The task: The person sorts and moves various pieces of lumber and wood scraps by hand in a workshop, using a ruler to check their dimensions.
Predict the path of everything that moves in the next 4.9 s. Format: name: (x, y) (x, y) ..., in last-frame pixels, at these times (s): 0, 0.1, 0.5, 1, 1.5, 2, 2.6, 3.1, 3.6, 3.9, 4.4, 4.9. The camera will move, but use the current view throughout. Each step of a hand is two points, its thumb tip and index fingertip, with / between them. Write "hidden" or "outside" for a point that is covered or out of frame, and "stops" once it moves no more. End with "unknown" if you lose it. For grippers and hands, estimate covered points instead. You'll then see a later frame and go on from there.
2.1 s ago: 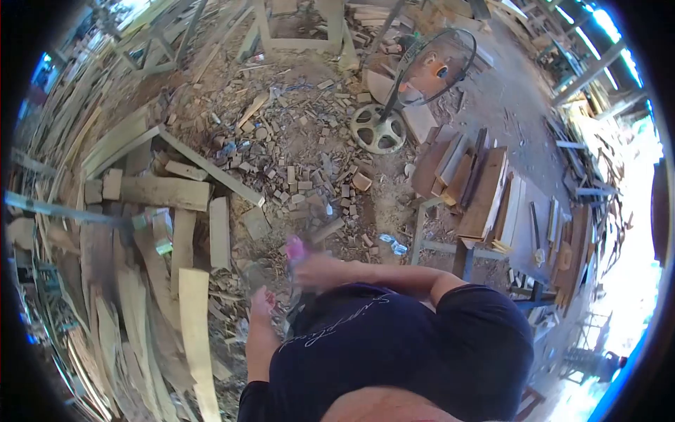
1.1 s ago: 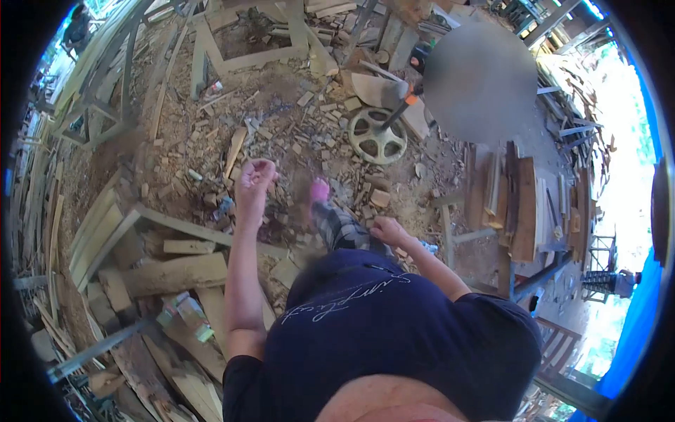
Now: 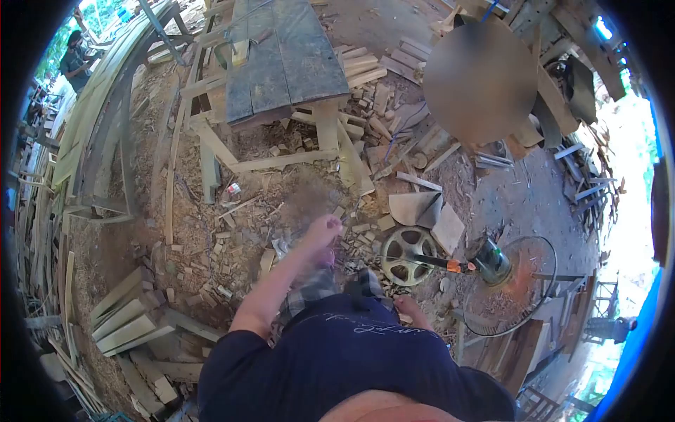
left hand: (339, 229)/(337, 224) (339, 207)/(337, 203) (347, 141)/(346, 138) (340, 78)/(336, 70) (326, 51)/(314, 41) (325, 51)/(314, 41) (310, 30)/(295, 26) (309, 30)/(296, 26) (306, 32)/(292, 28) (304, 33)/(293, 29) (306, 30)/(296, 26) (283, 26)/(272, 19)
right hand: (393, 301)/(397, 305) (395, 292)/(397, 297) (398, 259)/(401, 265) (409, 199)/(412, 203) (382, 145)/(388, 150) (387, 68)/(389, 69) (385, 83)/(388, 86) (387, 75)/(388, 78) (387, 79)/(388, 81) (384, 67)/(387, 69) (398, 46)/(401, 49) (403, 38)/(406, 40)

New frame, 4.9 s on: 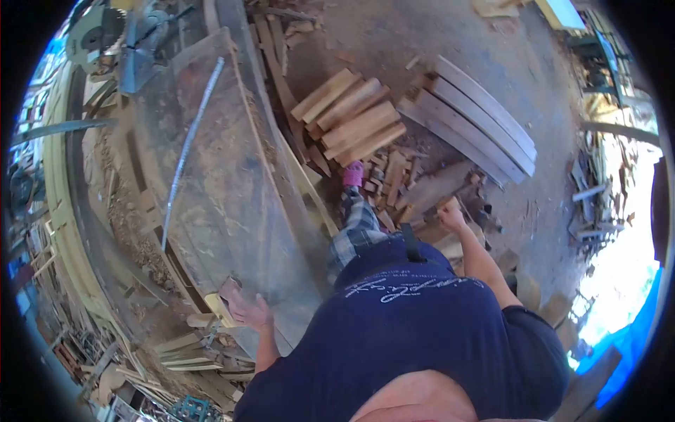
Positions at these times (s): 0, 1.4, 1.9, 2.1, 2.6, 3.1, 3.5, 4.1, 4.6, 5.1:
reddish-brown sanding block: (230, 289) (363, 93) (344, 145) (344, 139) (295, 12) (224, 22) (224, 27) outside outside (385, 2)
long flat wooden slat: hidden hidden hidden (208, 19) (208, 19) (208, 19) (212, 12) outside (370, 2) (352, 16)
left hand: (255, 297)/(233, 292) (403, 90)/(397, 83) (381, 121)/(370, 128) (368, 116)/(360, 123) outside/(294, 1) (222, 9)/(205, 18) (218, 15)/(208, 21) outside outside outside/(383, 1)
right hand: (438, 212)/(441, 214) (474, 194)/(471, 197) (488, 147)/(487, 150) (485, 112)/(484, 116) (426, 14)/(428, 16) outside outside outside outside outside

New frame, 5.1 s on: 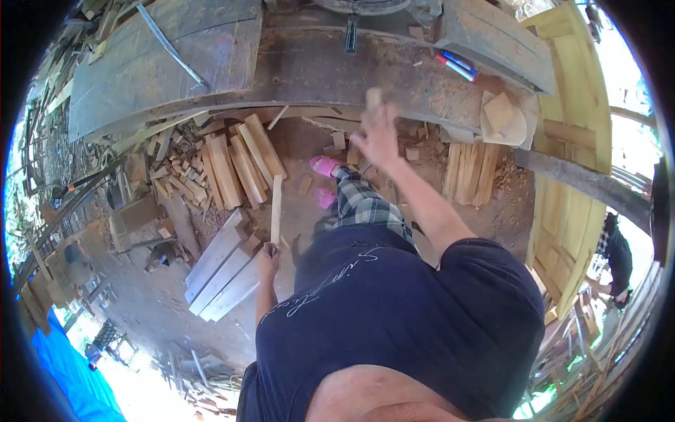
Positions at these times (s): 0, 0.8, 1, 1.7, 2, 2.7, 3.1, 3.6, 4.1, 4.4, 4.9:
reddish-brown sanding block: (270, 250) (271, 257) (272, 248) (268, 237) (275, 238) (280, 246) (297, 285) (300, 323) (268, 357) (270, 373) (276, 390)
long flat wooden slat: (276, 212) (279, 221) (283, 213) (285, 204) (287, 202) (287, 206) (285, 246) (274, 287) (233, 308) (213, 310) (220, 368)
square tan wood piece: (499, 112) (499, 112) (499, 112) (487, 96) (488, 100) (393, 71) (398, 80) (371, 205) hidden hidden hidden
left hand: (279, 250)/(273, 249) (280, 257)/(276, 258) (280, 250)/(277, 248) (279, 240)/(272, 239) (284, 239)/(280, 237) (289, 246)/(285, 246) (305, 282)/(299, 283) (305, 320)/(300, 319) (269, 353)/(263, 351) (265, 370)/(267, 369) (269, 386)/(274, 387)
right hand: (355, 137)/(364, 112) (384, 82)/(397, 68) (369, 128)/(372, 107) (467, 100)/(491, 100) (491, 105)/(484, 99) (382, 96)/(401, 68) (405, 92)/(421, 76) (294, 291)/(284, 282) (238, 331)/(245, 332) (215, 329)/(219, 328) (215, 379)/(226, 379)

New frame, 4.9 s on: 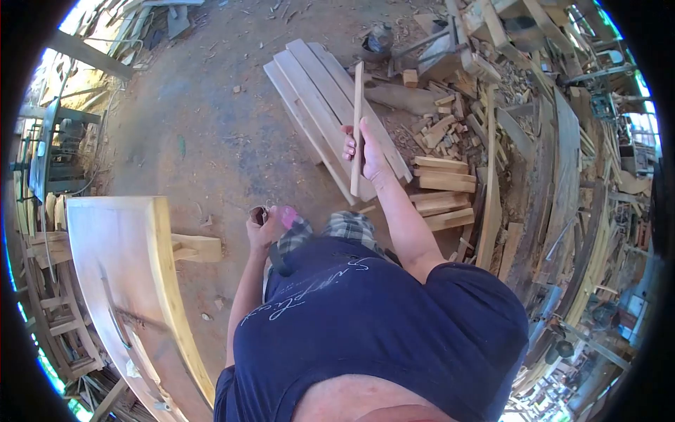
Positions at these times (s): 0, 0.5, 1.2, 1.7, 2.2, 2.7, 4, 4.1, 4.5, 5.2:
reddish-brown sanding block: (258, 216) (211, 150) (183, 35) outside outside outside outside outside outside outside
long flat wooden slat: (358, 129) (330, 103) (266, 19) outside outside outside outside outside outside outside
dark L-shaped try square ruler: hidden hidden hidden hidden (452, 37) (452, 37) (431, 18) (428, 23) outside outside
left hand: (273, 206)/(269, 216) (224, 147)/(219, 152) (190, 31)/(187, 35) outside outside outside outside outside outside outside
right hand: (368, 118)/(341, 130) (323, 92)/(325, 102) (258, 10)/(267, 17) outside outside outside (429, 10)/(436, 19) (426, 15)/(432, 25) outside outside

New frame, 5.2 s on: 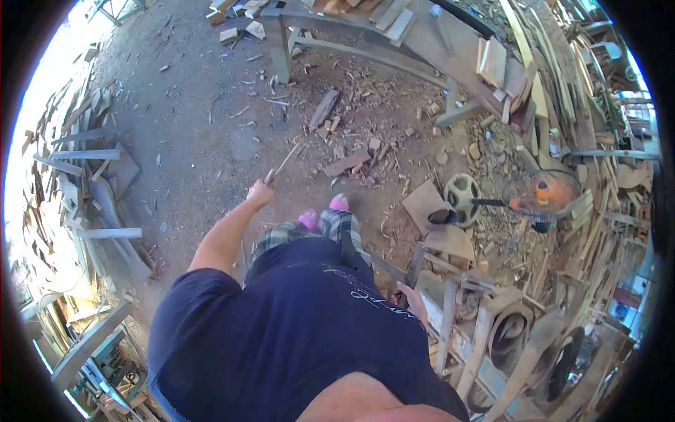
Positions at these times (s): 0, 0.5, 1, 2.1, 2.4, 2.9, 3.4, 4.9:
reddish-brown sanding block: (269, 177) (358, 72) (413, 26) (409, 16) (409, 16) (409, 16) hidden hidden
long flat wooden slat: (284, 164) (377, 62) (418, 12) (417, 25) (417, 25) (417, 25) hidden hidden
dark L-shaped try square ruler: (411, 272) hidden hidden (342, 161) (287, 163) (224, 157) (188, 116) outside
left hand: (269, 191)/(263, 185) (369, 89)/(356, 81) (423, 34)/(410, 28) (348, 66)/(348, 70) (301, 57)/(312, 59) (252, 30)/(263, 34) (196, 32)/(201, 36) outside
right hand: (400, 285)/(396, 291) (403, 221)/(399, 228) (399, 201)/(397, 209) (318, 157)/(311, 163) (264, 159)/(257, 165) (200, 147)/(196, 158) (166, 111)/(165, 121) outside

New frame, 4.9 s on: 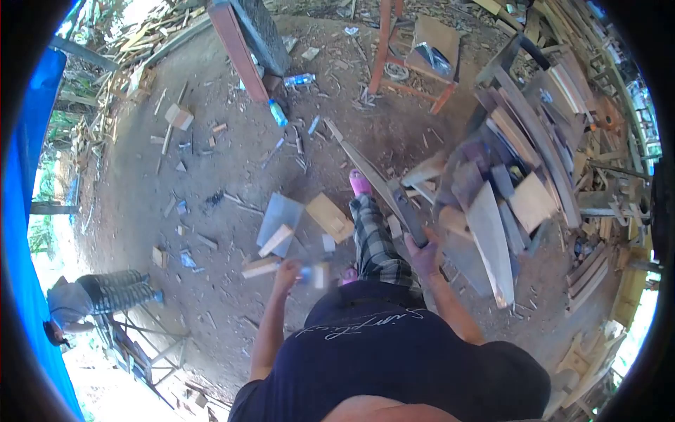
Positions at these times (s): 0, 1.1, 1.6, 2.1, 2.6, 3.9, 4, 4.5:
dark L-shaped try square ruler: (405, 211) (344, 5) outside outside outside outside outside outside
left hand: (299, 267)/(297, 261) (250, 71)/(253, 72) (292, 12)/(292, 13) (259, 8)/(260, 9) outside outside outside outside
right hand: (407, 236)/(414, 235) (346, 10)/(353, 12) outside outside outside outside outside outside

